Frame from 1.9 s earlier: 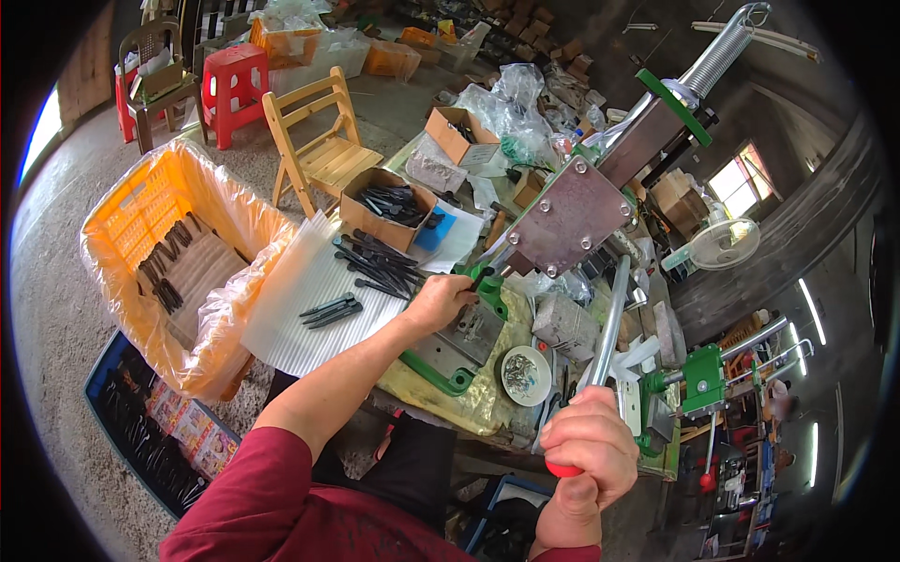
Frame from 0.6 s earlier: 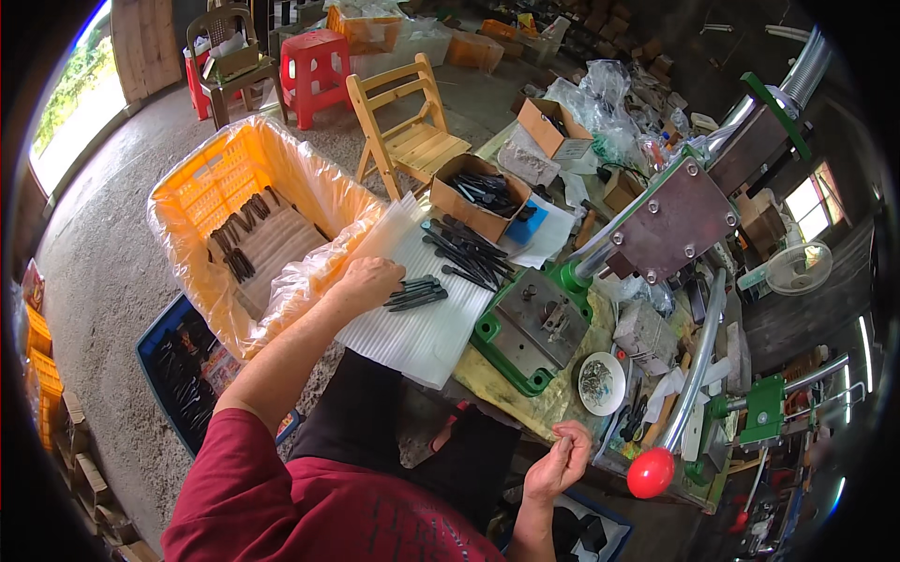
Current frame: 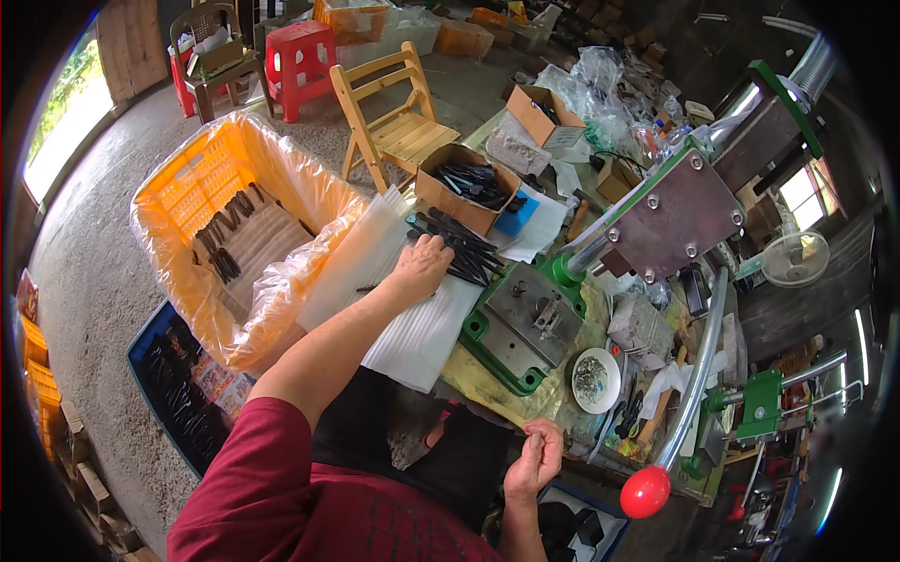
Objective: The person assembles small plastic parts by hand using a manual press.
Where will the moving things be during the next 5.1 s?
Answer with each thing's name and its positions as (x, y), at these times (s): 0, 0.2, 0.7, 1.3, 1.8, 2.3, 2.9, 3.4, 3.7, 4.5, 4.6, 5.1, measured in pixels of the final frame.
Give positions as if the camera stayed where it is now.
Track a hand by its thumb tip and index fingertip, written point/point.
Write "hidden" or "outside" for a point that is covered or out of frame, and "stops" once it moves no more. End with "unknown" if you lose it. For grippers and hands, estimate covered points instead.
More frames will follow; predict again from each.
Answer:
long black plastic clip: (453, 270) (452, 272) (471, 406) (477, 398) (440, 365) (439, 378) (444, 391) (443, 390) (442, 390) (509, 407) (505, 406) (508, 413)
tiny metal spring: hidden hidden hidden hidden hidden hidden hidden hidden (609, 385) (525, 405) (525, 402) (526, 416)
left hand: (441, 269)/(443, 262) (431, 272)/(435, 266) (449, 402)/(458, 390) (488, 416)/(494, 411) (456, 386)/(460, 382) (447, 399)/(451, 396) (454, 410)/(456, 408) (452, 409)/(454, 406) (450, 407)/(453, 406) (511, 420)/(509, 407) (509, 418)/(508, 406) (495, 419)/(500, 406)
right hand: (536, 433)/(533, 430) (532, 432)/(528, 429) (493, 420)/(498, 413) (506, 420)/(496, 418) (609, 395)/(611, 393) (607, 384)/(607, 383) (604, 386)/(606, 379) (615, 378)/(615, 374) (616, 384)/(618, 378) (530, 412)/(546, 401) (526, 411)/(541, 399) (512, 410)/(529, 400)

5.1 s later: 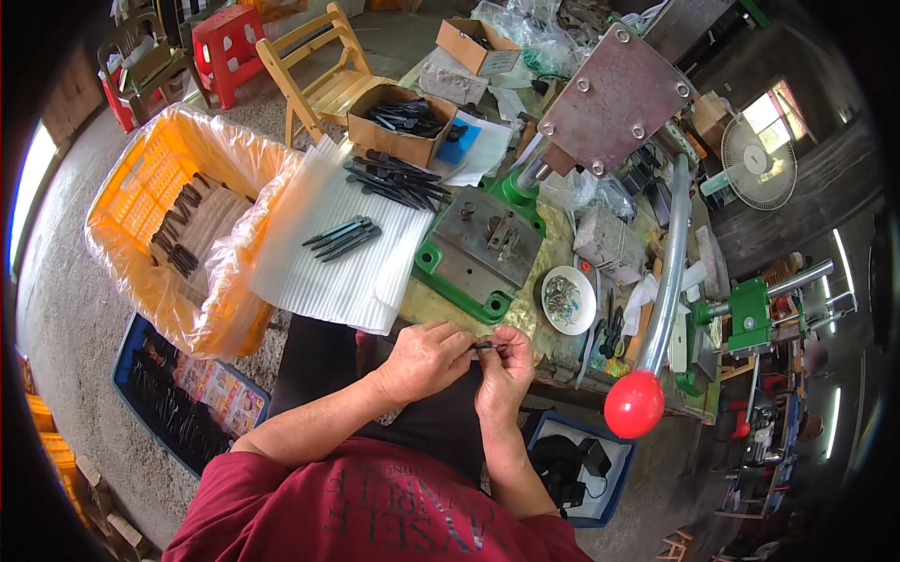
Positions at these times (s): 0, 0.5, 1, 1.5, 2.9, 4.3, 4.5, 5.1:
long black plastic clip: (478, 346) (471, 343) (461, 343) (462, 343) (437, 310) (446, 291) (453, 246) (483, 203)
left hand: (466, 353)/(468, 339) (458, 355)/(459, 344) (454, 360)/(452, 349) (454, 357)/(452, 347) (450, 323)/(454, 319) (461, 303)/(465, 300) (470, 257)/(472, 257) (489, 212)/(488, 207)
right hand: (483, 342)/(498, 328) (476, 346)/(490, 331) (472, 351)/(483, 336) (472, 351)/(486, 337) (479, 346)/(473, 351) (485, 320)/(479, 324) (495, 319)/(485, 322) unknown

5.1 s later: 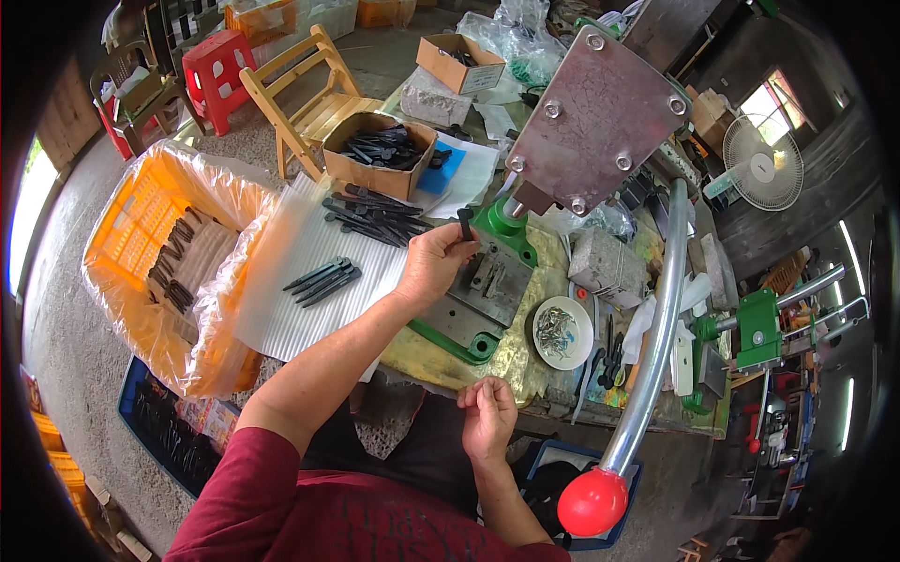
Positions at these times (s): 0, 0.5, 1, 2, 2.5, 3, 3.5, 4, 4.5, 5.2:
steel press lever with red ball knob: (660, 344) (660, 344) (662, 362) (622, 321) (657, 341) (657, 349) stops
long black plastic clip: (467, 236) (491, 241) (499, 239) (498, 238) (442, 220) (321, 246) (322, 264) hidden hidden (311, 268)
long black plastic clip: hidden hidden hidden hidden hidden hidden hidden hidden (364, 238) (426, 380)
left hand: (474, 246)/(473, 240) (490, 254)/(489, 242) (495, 253)/(494, 240) (493, 251)/(493, 239) (459, 235)/(461, 233) (323, 259)/(319, 254) (319, 271)/(314, 265) (359, 239)/(363, 225) (342, 239)/(346, 228) (407, 390)/(415, 365)

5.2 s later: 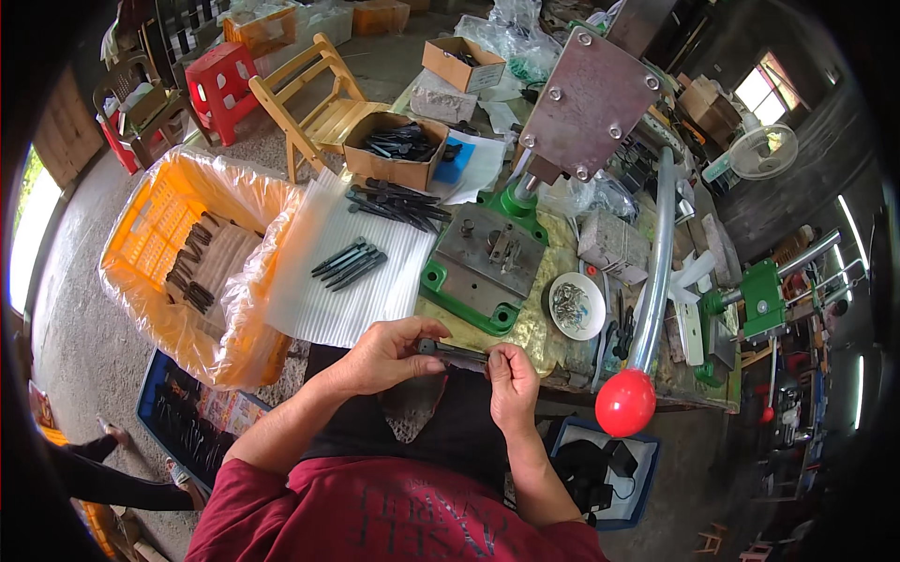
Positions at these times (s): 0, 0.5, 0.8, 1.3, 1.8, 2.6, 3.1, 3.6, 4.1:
long black plastic clip: (453, 351) (461, 351) (425, 327) (436, 346) (447, 344) (430, 348) (421, 353) stops
left hand: (437, 360)/(442, 337) (474, 364)/(481, 355) (441, 338)/(446, 336) (449, 356)/(452, 353) (456, 358)/(460, 357) (440, 361)/(443, 359) (432, 364)/(434, 364) stops
right hand: (492, 353)/(489, 353) (497, 357)/(486, 359) (565, 335)/(562, 332) (583, 311)/(587, 308) (587, 309)/(590, 307) (587, 305)/(587, 304) (596, 306)/(596, 306) (587, 314)/(587, 310) (593, 310)/(593, 305)

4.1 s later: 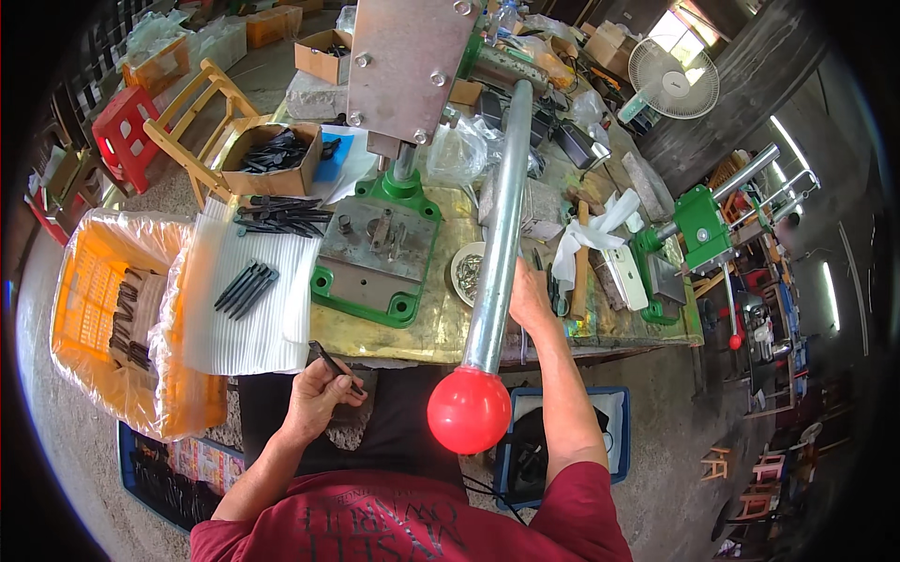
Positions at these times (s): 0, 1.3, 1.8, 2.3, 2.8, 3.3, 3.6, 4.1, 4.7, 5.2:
long black plastic clip: (335, 368) (339, 368) (341, 368) (344, 368) (348, 367) (349, 368) (351, 370) (353, 372) (376, 359) (375, 355)
tiny metal spring: hidden hidden hidden hidden hidden hidden (507, 281) (500, 283) (393, 358) hidden
left hand: (349, 376)/(352, 375) (351, 373)/(354, 373) (353, 375)/(355, 375) (354, 376)/(358, 377) (359, 377)/(363, 377) (358, 377)/(363, 376) (362, 381)/(365, 379) (363, 383)/(367, 380) (378, 375)/(376, 361) (364, 373)/(358, 359)
right hand: (511, 277)/(509, 272) (511, 274)/(512, 272) (511, 272)/(510, 270) (516, 268)/(518, 266) (514, 275)/(513, 270) (516, 265)/(516, 263) (513, 274)/(508, 268) (508, 276)/(508, 277) (397, 345)/(402, 354) (377, 354)/(382, 361)

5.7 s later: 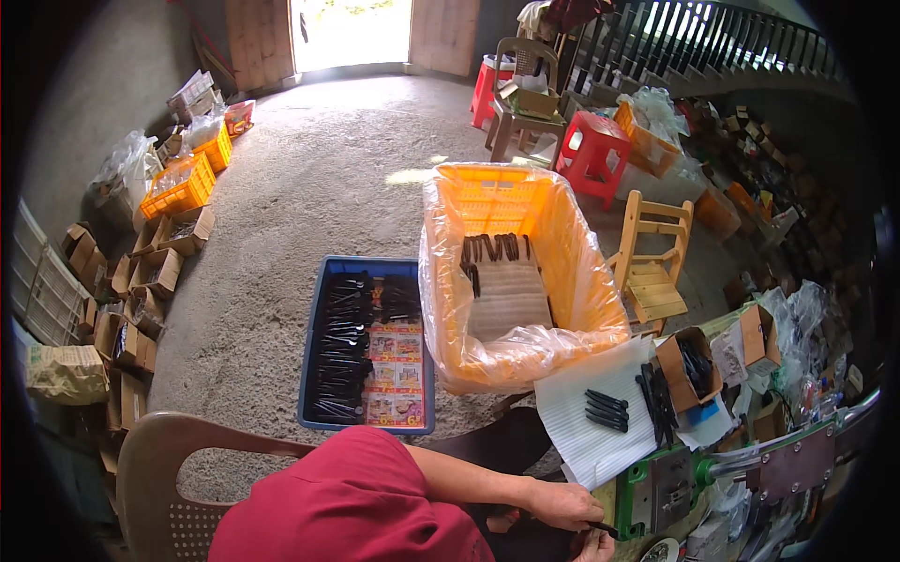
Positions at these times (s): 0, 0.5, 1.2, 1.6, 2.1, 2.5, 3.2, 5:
long black plastic clip: (602, 527) (599, 530) (601, 486) (602, 485) (599, 489) (601, 487) (635, 486) (696, 475)
left hand: (583, 527)/(588, 519) (578, 532)/(584, 526) (602, 499)/(603, 500) (603, 498)/(606, 498) (600, 505)/(602, 505) (604, 504)/(605, 505) (640, 504)/(638, 504) (686, 480)/(692, 474)
right hand: (595, 528)/(587, 528) (594, 528)/(584, 532) (602, 526)/(592, 528) (600, 527)/(589, 529) (596, 527)/(587, 529) (601, 526)/(592, 528) (627, 527)/(618, 527) outside

